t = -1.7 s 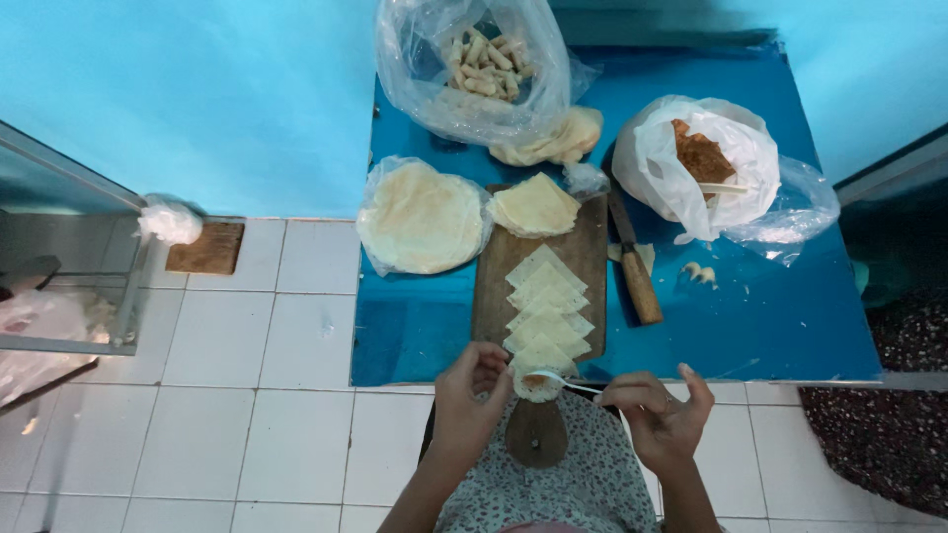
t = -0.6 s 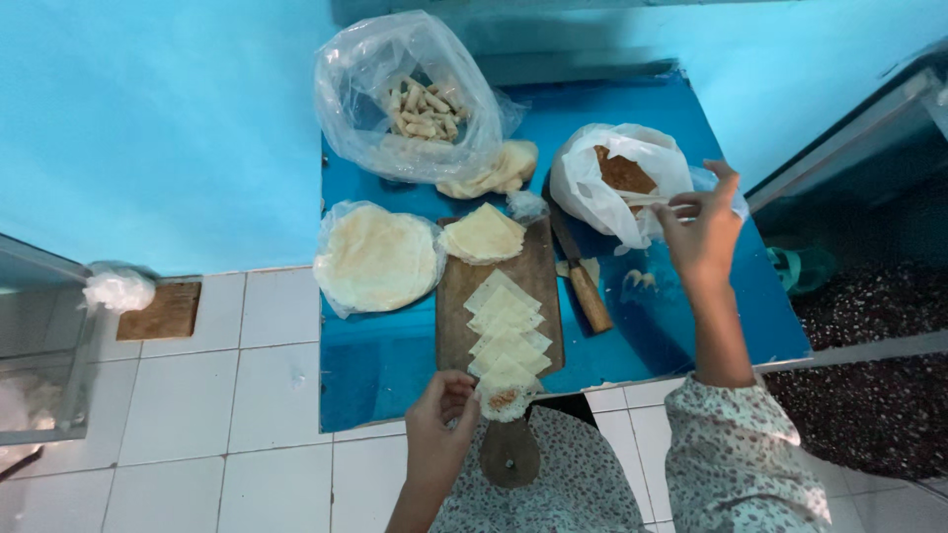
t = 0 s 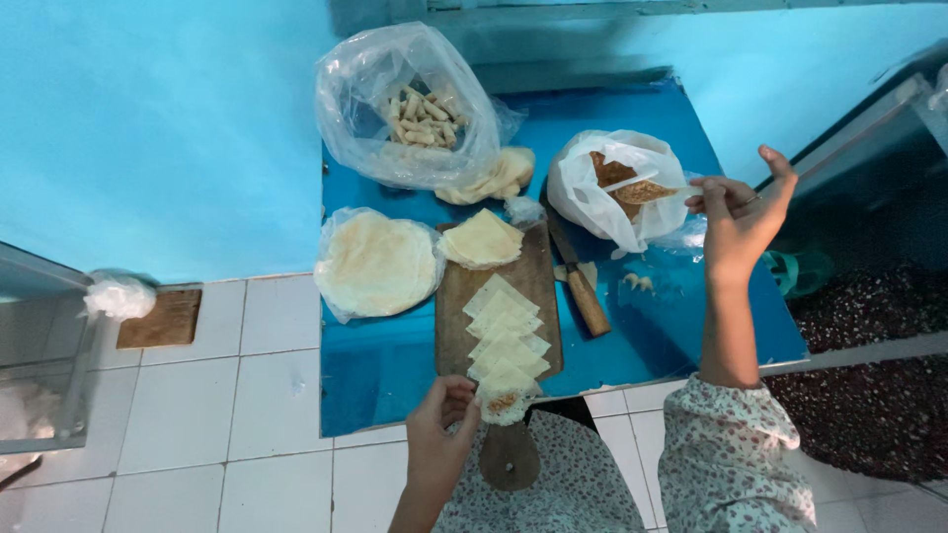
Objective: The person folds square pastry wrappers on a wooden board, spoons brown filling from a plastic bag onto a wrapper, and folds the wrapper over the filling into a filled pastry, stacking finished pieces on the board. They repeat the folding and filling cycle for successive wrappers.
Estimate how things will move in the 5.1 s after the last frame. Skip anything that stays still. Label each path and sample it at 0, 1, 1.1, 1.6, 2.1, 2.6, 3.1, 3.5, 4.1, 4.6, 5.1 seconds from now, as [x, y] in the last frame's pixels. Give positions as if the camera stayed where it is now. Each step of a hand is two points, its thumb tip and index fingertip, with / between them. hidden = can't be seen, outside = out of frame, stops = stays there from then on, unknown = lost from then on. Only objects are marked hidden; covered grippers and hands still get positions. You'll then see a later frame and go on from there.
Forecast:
white plastic spoon: [662, 192] [671, 189] [680, 191] [703, 201] [650, 297] [539, 391] [539, 403] [540, 399] [690, 231] [647, 211] [647, 211]
right hand: [708, 164]/[763, 135] [715, 167]/[770, 129] [729, 172]/[786, 134] [761, 178]/[838, 150] [703, 285]/[753, 264] [592, 399]/[634, 373] [593, 422]/[621, 407] [597, 422]/[627, 399] [738, 239]/[797, 247] [551, 409]/[573, 373] [537, 416]/[569, 368]

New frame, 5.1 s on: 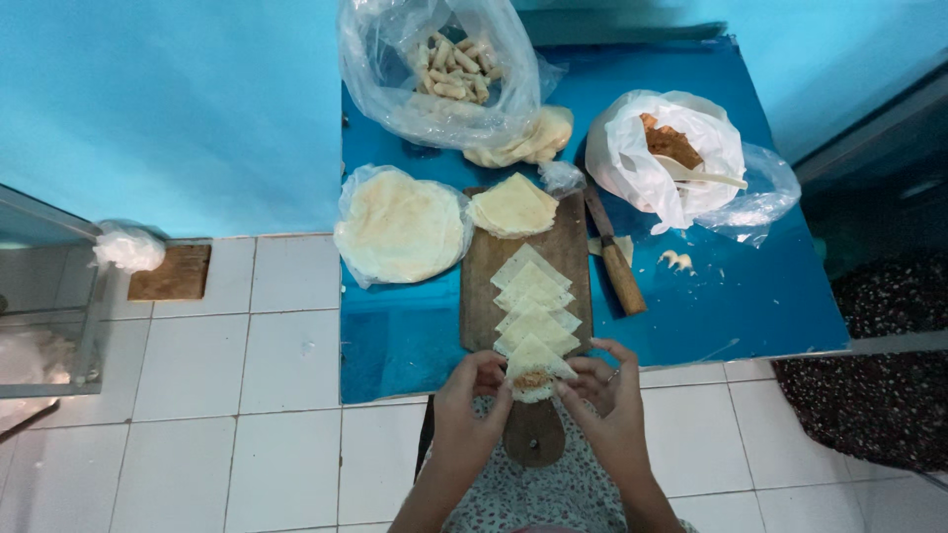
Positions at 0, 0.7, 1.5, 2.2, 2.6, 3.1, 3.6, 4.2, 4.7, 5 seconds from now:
left hand: [508, 383]/[498, 360] [529, 393]/[524, 370] [531, 401]/[534, 380] [538, 407]/[537, 384] [536, 413]/[533, 373] [538, 407]/[534, 370] [533, 399]/[521, 371] [527, 393]/[518, 364] [523, 396]/[520, 371] [527, 402]/[528, 385]
right hand: [560, 389]/[595, 342] [561, 384]/[605, 352] [555, 396]/[593, 366] [558, 401]/[560, 376] [555, 409]/[576, 366] [547, 401]/[585, 345] [548, 394]/[593, 338] [556, 393]/[594, 351] [552, 401]/[578, 357] [550, 401]/[584, 352]

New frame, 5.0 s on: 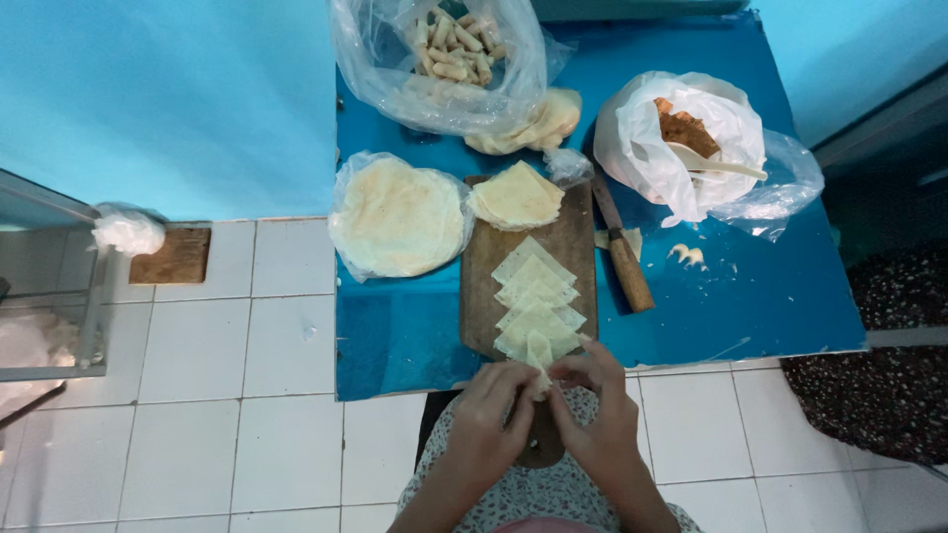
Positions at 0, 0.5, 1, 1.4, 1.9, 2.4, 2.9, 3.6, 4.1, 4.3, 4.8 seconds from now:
thin pastry wrapper: [539, 370] [542, 372] [542, 369] [543, 369] [543, 368] [544, 366] [542, 367] [537, 353] [539, 342] [536, 330] [557, 330]
left hand: [528, 392]/[529, 374] [529, 406]/[537, 382] [528, 402]/[540, 380] [530, 390]/[532, 376] [529, 392]/[537, 373] [531, 371]/[533, 365] [533, 377]/[535, 364] [526, 352]/[527, 341] [528, 350]/[530, 336] [525, 334]/[529, 317] [549, 345]/[556, 321]
right hand: [551, 391]/[588, 341] [558, 406]/[569, 369] [555, 397]/[569, 370] [558, 386]/[578, 332] [554, 395]/[561, 371] [555, 374]/[569, 317] [556, 380]/[556, 361] [554, 363]/[555, 346] [553, 350]/[562, 325] [551, 345]/[549, 318] [564, 332]/[597, 271]

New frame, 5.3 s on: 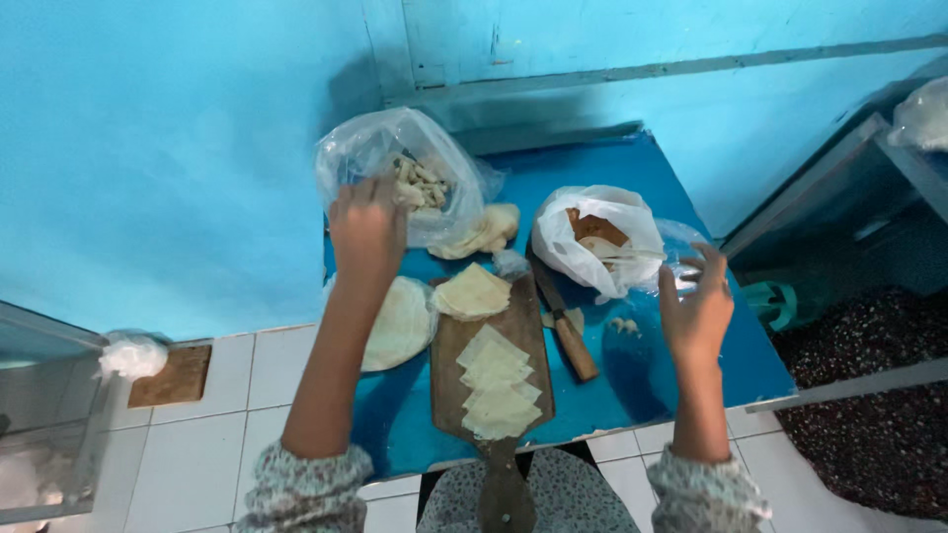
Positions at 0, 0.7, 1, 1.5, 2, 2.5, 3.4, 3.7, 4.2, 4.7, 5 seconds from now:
white plastic spoon: [622, 253] [632, 245] [622, 242] [632, 295] [537, 411] [529, 421] [635, 243] [627, 307] [533, 418] [552, 403] [651, 247]
left hand: [405, 202]/[398, 181] [477, 412]/[464, 387] [483, 429]/[466, 408] [485, 440]/[469, 410] [478, 432]/[470, 428] [486, 430]/[472, 408] [479, 431]/[470, 410] [478, 432]/[470, 411] [477, 434]/[469, 410] [478, 432]/[471, 408] [484, 428]/[479, 411]
right hand: [659, 265]/[694, 238] [655, 231]/[680, 193] [640, 227]/[666, 195] [681, 294]/[718, 265] [579, 411]/[601, 377] [571, 445]/[564, 433] [669, 232]/[703, 209] [677, 302]/[718, 283] [584, 432]/[571, 423] [606, 424]/[632, 419] [686, 254]/[732, 244]

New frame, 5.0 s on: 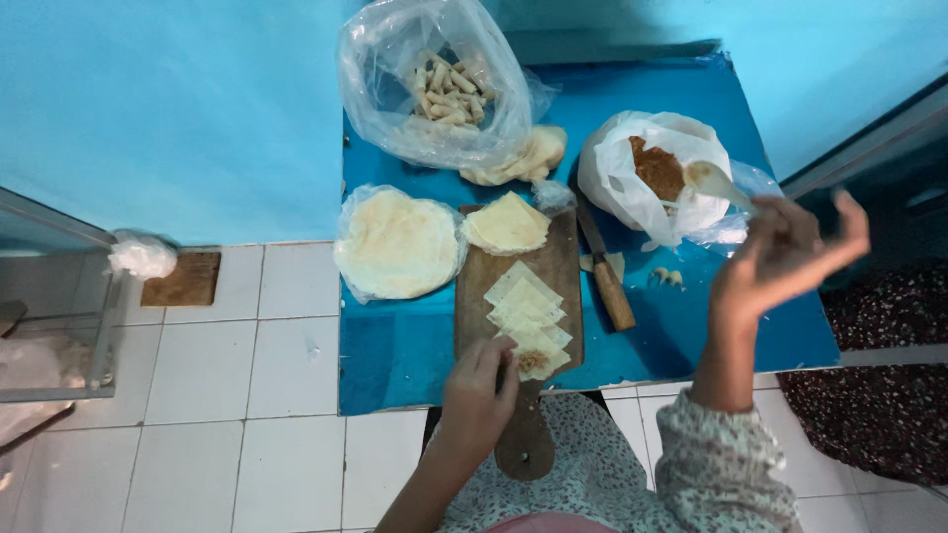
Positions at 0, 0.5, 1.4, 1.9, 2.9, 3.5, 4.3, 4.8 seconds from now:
white plastic spoon: [726, 190] [689, 184] stops
right hand: [770, 201]/[834, 194] [565, 361]/[588, 326] [539, 367]/[569, 347] [531, 375]/[564, 345] [540, 376]/[550, 336] [540, 369]/[543, 338] [544, 350]/[539, 330] [543, 353]/[542, 321]

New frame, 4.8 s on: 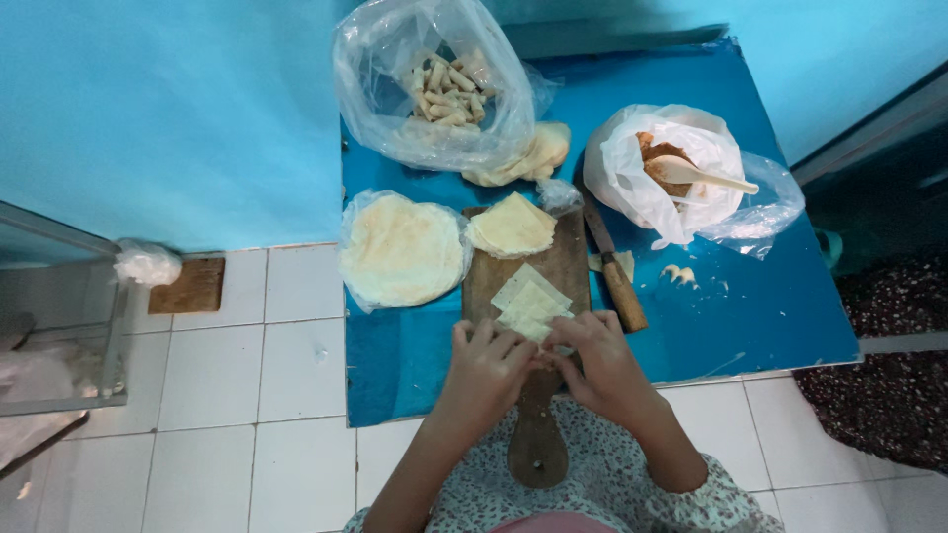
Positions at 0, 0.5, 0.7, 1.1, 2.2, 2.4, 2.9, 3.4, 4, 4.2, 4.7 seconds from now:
thin pastry wrapper: [541, 346] [537, 342] [537, 335] [542, 342] [544, 326] [551, 329] [532, 310] hidden hidden hidden hidden
rounded pastry wrapper piece: hidden hidden hidden hidden [547, 354] [547, 354] [547, 354] [547, 354] [555, 350] [541, 323] [544, 335]
left hand: [526, 364]/[530, 351] [527, 345]/[527, 342] [528, 341]/[529, 336] [536, 351]/[530, 346] [530, 332]/[537, 319] [535, 335]/[541, 323] [518, 309]/[518, 299] [464, 152]/[451, 121] [541, 349]/[527, 339] [516, 318]/[505, 307] [523, 337]/[529, 327]
right hand: [555, 357]/[554, 325] [551, 350]/[555, 330] [553, 353]/[551, 320] [552, 346]/[557, 305] [553, 328]/[570, 279] [551, 340]/[577, 286] [564, 342]/[597, 287] [577, 339]/[606, 290] [571, 340]/[583, 290] [564, 317]/[581, 270] [568, 323]/[581, 288]

